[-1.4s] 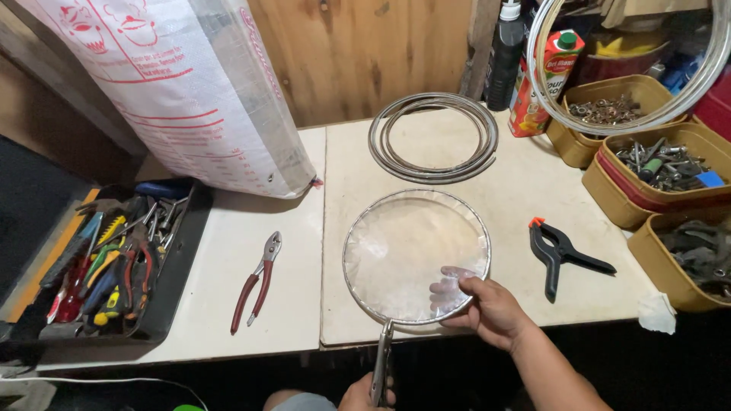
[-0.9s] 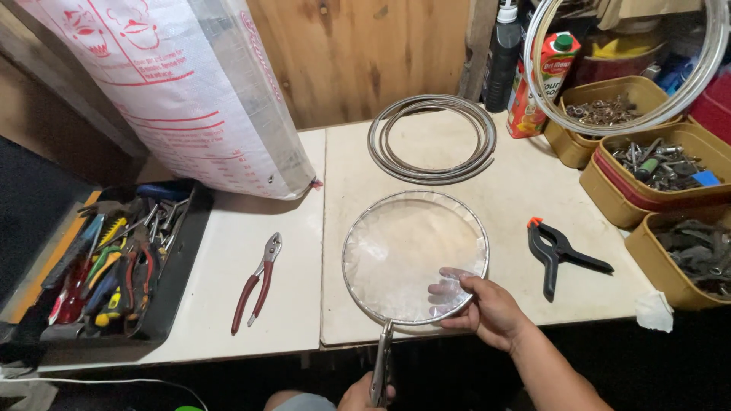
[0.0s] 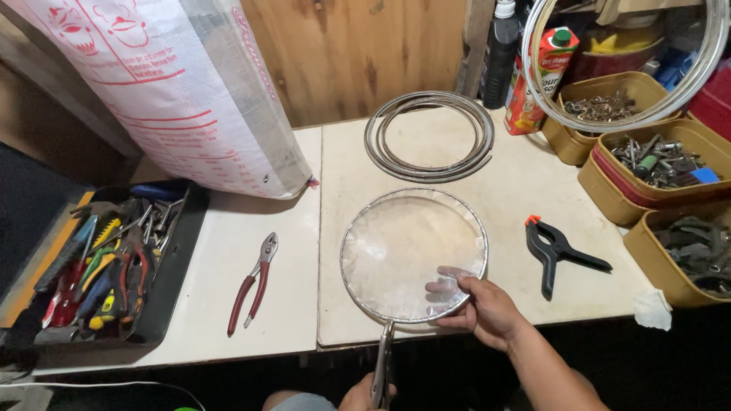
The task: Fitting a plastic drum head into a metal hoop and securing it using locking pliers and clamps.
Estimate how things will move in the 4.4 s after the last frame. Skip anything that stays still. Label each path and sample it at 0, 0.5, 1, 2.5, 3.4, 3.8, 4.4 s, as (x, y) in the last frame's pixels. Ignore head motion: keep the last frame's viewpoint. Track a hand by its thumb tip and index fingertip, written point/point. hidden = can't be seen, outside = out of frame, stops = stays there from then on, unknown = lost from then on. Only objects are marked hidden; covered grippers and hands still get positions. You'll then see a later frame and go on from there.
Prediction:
left hand: (391, 408)/(389, 380) (387, 406)/(389, 381) (390, 405)/(393, 377) (381, 400)/(389, 380) (389, 396)/(396, 369) (379, 395)/(390, 368) (381, 390)/(393, 363)

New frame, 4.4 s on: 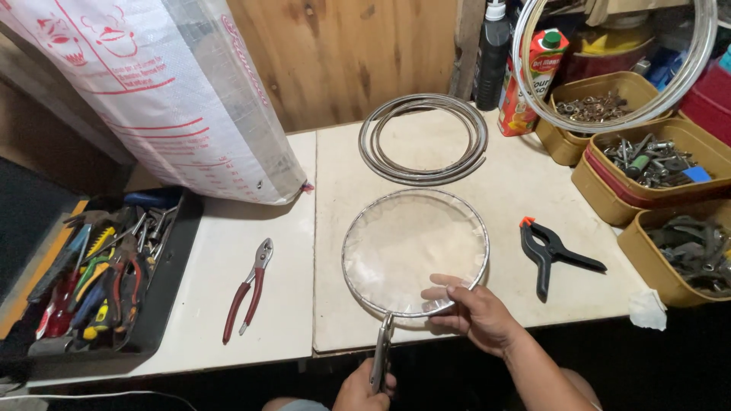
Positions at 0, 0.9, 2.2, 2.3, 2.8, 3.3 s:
left hand: (378, 396)/(390, 368) (381, 393)/(395, 376) (381, 388)/(392, 373) (386, 380)/(390, 369) (388, 389)/(399, 373) (393, 390)/(405, 370)

